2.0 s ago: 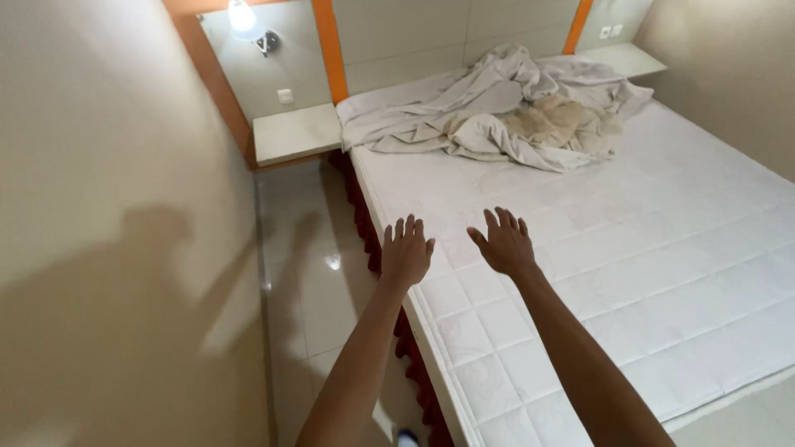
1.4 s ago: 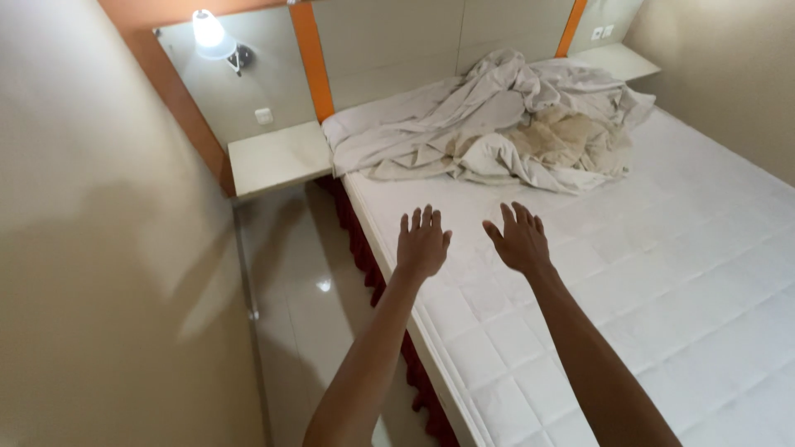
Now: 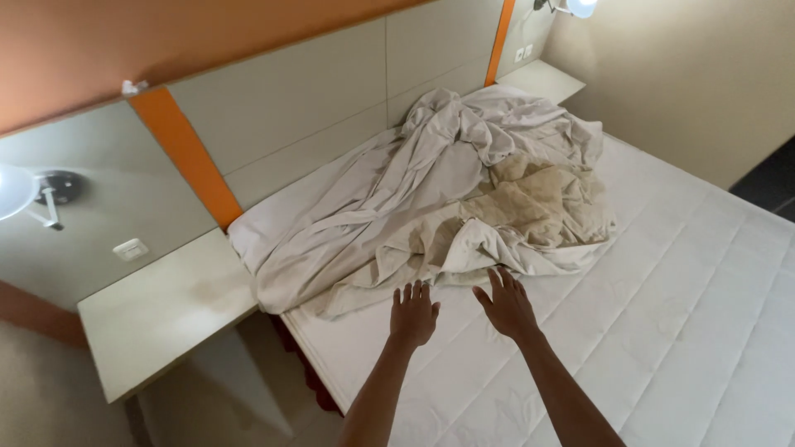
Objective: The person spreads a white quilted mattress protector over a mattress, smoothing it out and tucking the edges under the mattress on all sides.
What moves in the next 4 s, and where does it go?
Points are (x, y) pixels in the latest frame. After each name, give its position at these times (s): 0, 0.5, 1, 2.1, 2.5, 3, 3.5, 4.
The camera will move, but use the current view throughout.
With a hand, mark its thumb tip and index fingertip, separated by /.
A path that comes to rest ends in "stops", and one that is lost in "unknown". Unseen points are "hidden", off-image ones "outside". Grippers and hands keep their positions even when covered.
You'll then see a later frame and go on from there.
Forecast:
cream quilted mattress protector: (509, 223) (509, 223) (509, 223) (495, 252) (481, 264) (485, 315) (503, 344) (504, 362)
left hand: (437, 304)/(424, 285) (439, 287)/(428, 271) (451, 273)/(442, 259) (481, 327)/(485, 319) (504, 364)/(508, 359) outside outside outside
right hand: (475, 289)/(491, 268) (467, 270)/(481, 253) (466, 256)/(472, 238) (506, 307)/(512, 307) (531, 349)/(538, 349) outside/(596, 429) outside outside

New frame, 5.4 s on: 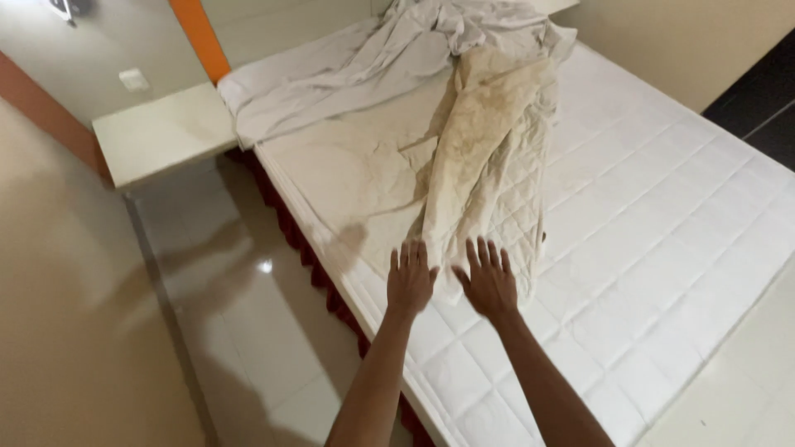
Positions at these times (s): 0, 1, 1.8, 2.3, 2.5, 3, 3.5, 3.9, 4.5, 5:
cream quilted mattress protector: (429, 161) (429, 161) (429, 161) (429, 161) (429, 161) (522, 178) (529, 170) (543, 159) (569, 175) (587, 182)
left hand: (437, 267)/(420, 240) (558, 298)/(537, 267) (616, 263)/(590, 242) (585, 255)/(562, 241) (578, 251)/(557, 235) (581, 249)/(563, 231) (575, 248)/(567, 229) (582, 257)/(574, 235) (619, 294)/(609, 269) (644, 349)/(633, 322)
right hand: (454, 267)/(471, 239) (600, 304)/(616, 268) (664, 252)/(669, 221) (615, 231)/(614, 205) (602, 231)/(594, 208) (587, 236)/(570, 216) (589, 231)/(572, 217) (602, 238)/(586, 221) (649, 270)/(629, 254) (673, 331)/(649, 313)

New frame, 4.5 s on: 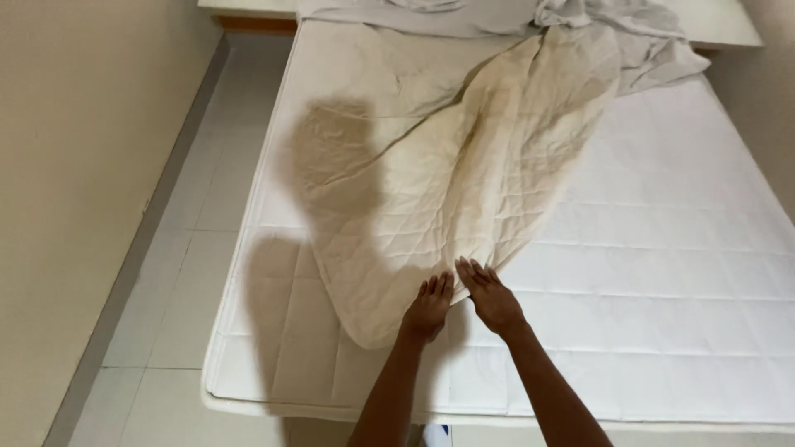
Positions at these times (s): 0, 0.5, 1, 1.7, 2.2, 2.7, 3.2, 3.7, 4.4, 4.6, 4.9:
cream quilted mattress protector: (453, 155) (449, 160) (449, 173) (463, 186) (459, 149) stops
left hand: (442, 303)/(449, 275) (414, 356)/(423, 327) (395, 371)/(400, 340) (400, 401)/(405, 373) (398, 351)/(388, 321) (329, 250)/(314, 217) (272, 196)/(265, 163) (264, 177)/(263, 144) (268, 142)/(279, 113) (266, 150)/(281, 125) (274, 166)/(292, 152)
right hand: (473, 293)/(459, 262) (447, 359)/(437, 325) (416, 374)/(410, 342) (420, 401)/(418, 371) (413, 345)/(427, 311) (359, 248)/(380, 213) (285, 185)/(318, 157) (279, 167)/(315, 145) (283, 139)/(319, 129) (275, 150)/(310, 145) (273, 184)/(306, 181)

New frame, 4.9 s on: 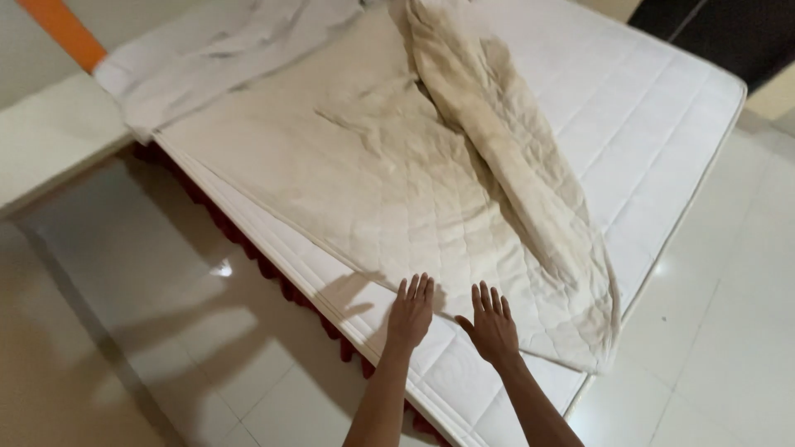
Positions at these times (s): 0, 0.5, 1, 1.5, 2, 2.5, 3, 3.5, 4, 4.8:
cream quilted mattress protector: (416, 161) (405, 190) (405, 202) (411, 210) (416, 223) (410, 224) (401, 228) (407, 230) (411, 240) (357, 110)
left hand: (423, 306)/(428, 279) (430, 305)/(434, 289) (440, 297)/(445, 289) (446, 312)/(457, 290) (441, 317)/(453, 289) (447, 331)/(458, 304) (428, 368)/(441, 340) (433, 404)/(449, 371) (445, 415)/(459, 383) (483, 428)/(480, 385)
right hand: (457, 317)/(478, 285) (488, 325)/(483, 306) (486, 306)/(493, 295) (461, 335)/(477, 300) (478, 325)/(483, 295) (489, 349)/(488, 319) (528, 406)/(513, 362) outside/(522, 406) outside/(536, 426) outside/(568, 422)

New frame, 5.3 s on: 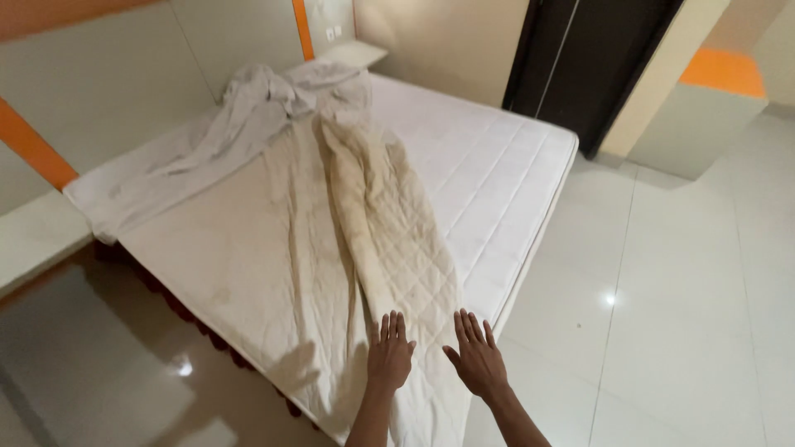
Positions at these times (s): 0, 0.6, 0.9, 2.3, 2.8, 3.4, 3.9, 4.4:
left hand: (412, 342)/(398, 315) (401, 236)/(386, 216) (410, 197)/(395, 179) (464, 103)/(444, 95) (481, 65)/(463, 56) (500, 33)/(483, 27) (511, 18)/(496, 13) (486, 4)/(473, 1)
right hand: (443, 346)/(459, 313) (434, 233)/(447, 206) (442, 190)/(453, 165) (493, 90)/(488, 74) (504, 49)/(498, 35) (522, 14)/(514, 2) (530, 2)/outside outside

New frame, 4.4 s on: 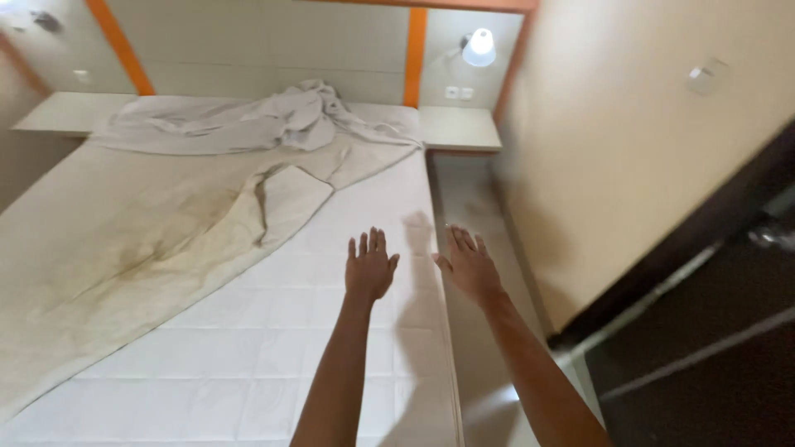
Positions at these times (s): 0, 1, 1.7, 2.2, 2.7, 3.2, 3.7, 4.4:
cream quilted mattress protector: (161, 230) (161, 230) (161, 230) (161, 230) (161, 230) (161, 230) (161, 230) (293, 127)
left hand: (396, 255)/(378, 231) (423, 198)/(398, 185) (407, 143)/(387, 134) (392, 119)/(374, 113) (379, 116)/(363, 114) (365, 126)/(350, 124) (357, 140)/(345, 131) (353, 138)/(344, 129)
right hand: (434, 257)/(451, 227) (441, 178)/(439, 154) (427, 126)/(424, 107) (408, 101)/(405, 86) (385, 99)/(379, 86) (367, 111)/(361, 101) (362, 126)/(354, 113) (366, 128)/(357, 119)

